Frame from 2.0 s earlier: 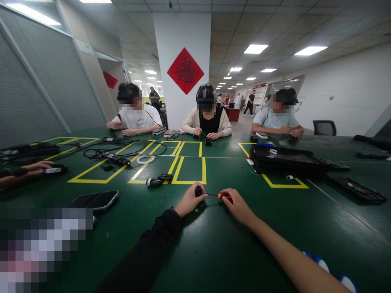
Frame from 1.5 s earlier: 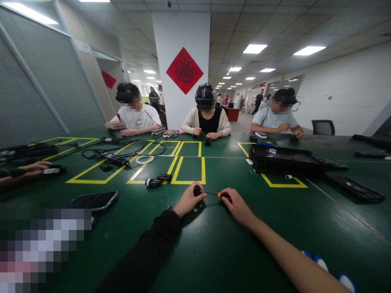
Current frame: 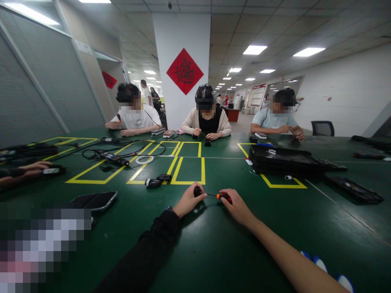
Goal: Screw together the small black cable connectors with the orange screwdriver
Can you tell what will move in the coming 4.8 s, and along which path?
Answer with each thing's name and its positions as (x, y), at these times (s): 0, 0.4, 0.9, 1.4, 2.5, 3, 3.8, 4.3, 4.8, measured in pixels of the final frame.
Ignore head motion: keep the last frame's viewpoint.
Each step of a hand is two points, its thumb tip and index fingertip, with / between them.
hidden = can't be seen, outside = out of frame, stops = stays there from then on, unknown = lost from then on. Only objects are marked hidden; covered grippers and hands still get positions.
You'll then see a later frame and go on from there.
small black cable connector: (197, 191) (197, 192) (197, 192) (197, 192) (198, 192) (197, 190) (204, 198) (200, 191) (209, 210)
left hand: (206, 195)/(204, 192) (205, 196)/(204, 192) (205, 195)/(204, 192) (206, 195)/(204, 193) (206, 195)/(203, 192) (204, 192)/(203, 191) (209, 202)/(209, 201) (206, 189)/(205, 183) (203, 191)/(214, 187)
right hand: (224, 198)/(220, 195) (223, 200)/(220, 195) (223, 200)/(220, 195) (224, 198)/(220, 196) (225, 199)/(221, 198) (226, 199)/(222, 198) (227, 199)/(223, 197) (225, 200)/(223, 197) (211, 217)/(207, 199)

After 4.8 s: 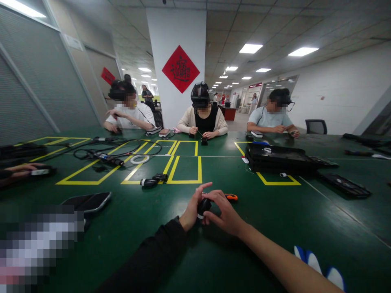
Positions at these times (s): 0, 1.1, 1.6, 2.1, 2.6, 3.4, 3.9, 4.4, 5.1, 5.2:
orange and black screwdriver: (227, 196) (227, 196) (227, 196) (217, 195) stops
small black cable connector: (203, 208) hidden (321, 195) stops
left hand: (199, 189)/(210, 185) (204, 197)/(203, 199) (201, 186)/(200, 185) (213, 195)/(212, 196) (215, 198)/(215, 193) (208, 196)/(209, 188) (208, 196)/(209, 188) unknown

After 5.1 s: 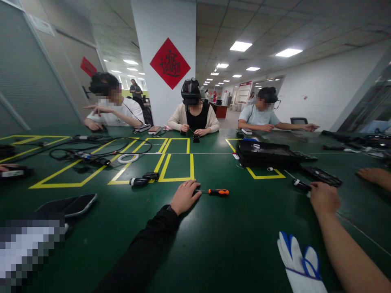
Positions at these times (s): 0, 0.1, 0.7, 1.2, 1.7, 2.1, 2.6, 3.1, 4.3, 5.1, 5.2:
orange and black screwdriver: (213, 191) (213, 191) (213, 191) (213, 191) (213, 191) (213, 191) (213, 191) (213, 191) (207, 186) (214, 185) (214, 182)
small black cable connector: (303, 186) (303, 187) (301, 185) (303, 186) (301, 186) (298, 184) stops
small black cable connector: (152, 176) (152, 176) (152, 176) (152, 176) (152, 176) (152, 176) (152, 176) (155, 175) (195, 180) (202, 188) (203, 188)
left hand: (201, 192)/(201, 185) (201, 192)/(201, 185) (201, 192)/(201, 185) (201, 192)/(201, 184) (201, 192)/(201, 184) (200, 192)/(201, 184) (194, 186)/(195, 180) (160, 177)/(155, 172) (198, 184)/(193, 170) (202, 191)/(202, 184) (205, 196)/(204, 184)
right hand: (313, 185)/(312, 185) (311, 186)/(311, 185) (311, 185)/(311, 184) (310, 183)/(309, 181) (307, 182)/(305, 181) (292, 183)/(299, 183) (296, 183)/(300, 180) (295, 182)/(297, 178) (208, 190)/(208, 189) (206, 188)/(207, 182) (205, 191)/(205, 184)

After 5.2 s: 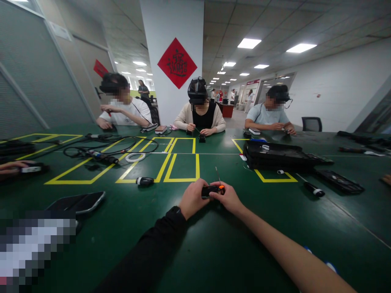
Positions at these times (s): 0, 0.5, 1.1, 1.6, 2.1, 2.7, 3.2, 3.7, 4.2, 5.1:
orange and black screwdriver: (221, 185) (222, 185) (212, 190) (212, 193) (214, 189) (212, 184) (212, 185) (213, 185) (215, 185) (209, 178)
small black cable connector: (209, 191) (208, 191) (195, 181) (193, 182) (192, 182) (190, 179) (189, 180) (189, 181) (192, 186) (188, 186)
left hand: (211, 199)/(210, 187) (213, 199)/(213, 186) (200, 182)/(197, 178) (200, 184)/(199, 179) (199, 184)/(199, 178) (196, 176)/(195, 178) (196, 178)/(195, 178) (196, 179)/(195, 179) (194, 176)/(198, 183) (192, 176)/(190, 176)
right hand: (211, 194)/(211, 186) (211, 194)/(215, 185) (215, 192)/(209, 191) (216, 190)/(209, 194) (215, 190)/(217, 189) (219, 179)/(214, 182) (219, 183)/(214, 184) (218, 183)/(214, 183) (216, 183)/(213, 183) (210, 177)/(207, 177)

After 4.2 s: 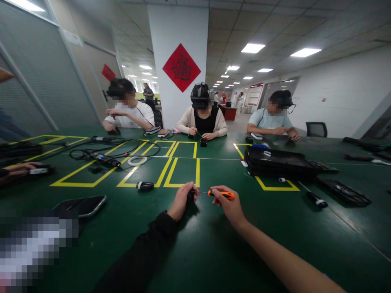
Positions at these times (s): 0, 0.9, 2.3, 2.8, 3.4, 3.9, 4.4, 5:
orange and black screwdriver: (214, 194) (208, 186) (211, 189) (214, 194) stops
left hand: (193, 184)/(198, 191) (191, 184)/(190, 184) (194, 186)/(194, 183) (192, 181)/(197, 186) (190, 181)/(196, 187) (191, 182)/(195, 186) (200, 189)/(200, 189) (192, 183)/(198, 187)
right hand: (215, 193)/(212, 192) (209, 185)/(206, 185) (231, 220)/(224, 201) (216, 197)/(217, 193) (217, 197)/(214, 195) (217, 196)/(213, 195) (221, 193)/(218, 192) (216, 200)/(215, 197)

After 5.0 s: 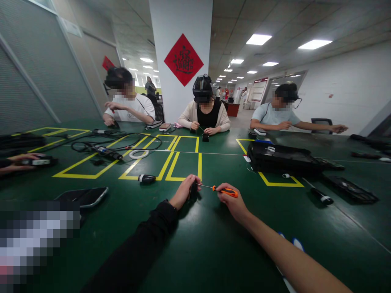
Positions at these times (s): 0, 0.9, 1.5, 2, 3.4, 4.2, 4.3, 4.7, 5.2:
left hand: (195, 177)/(200, 181) (198, 178)/(201, 182) (204, 184)/(202, 181) (205, 186)/(201, 183) (201, 181)/(199, 181) (203, 185)/(198, 187) (204, 185)/(199, 186) (203, 185)/(200, 186) (200, 182)/(200, 182)
right hand: (219, 194)/(218, 191) (221, 191)/(219, 189) (224, 187)/(222, 187) (222, 187)/(222, 187) (222, 187)/(220, 187) (216, 195)/(212, 194) (216, 196)/(212, 193) (219, 193)/(214, 193) (219, 192)/(215, 192)

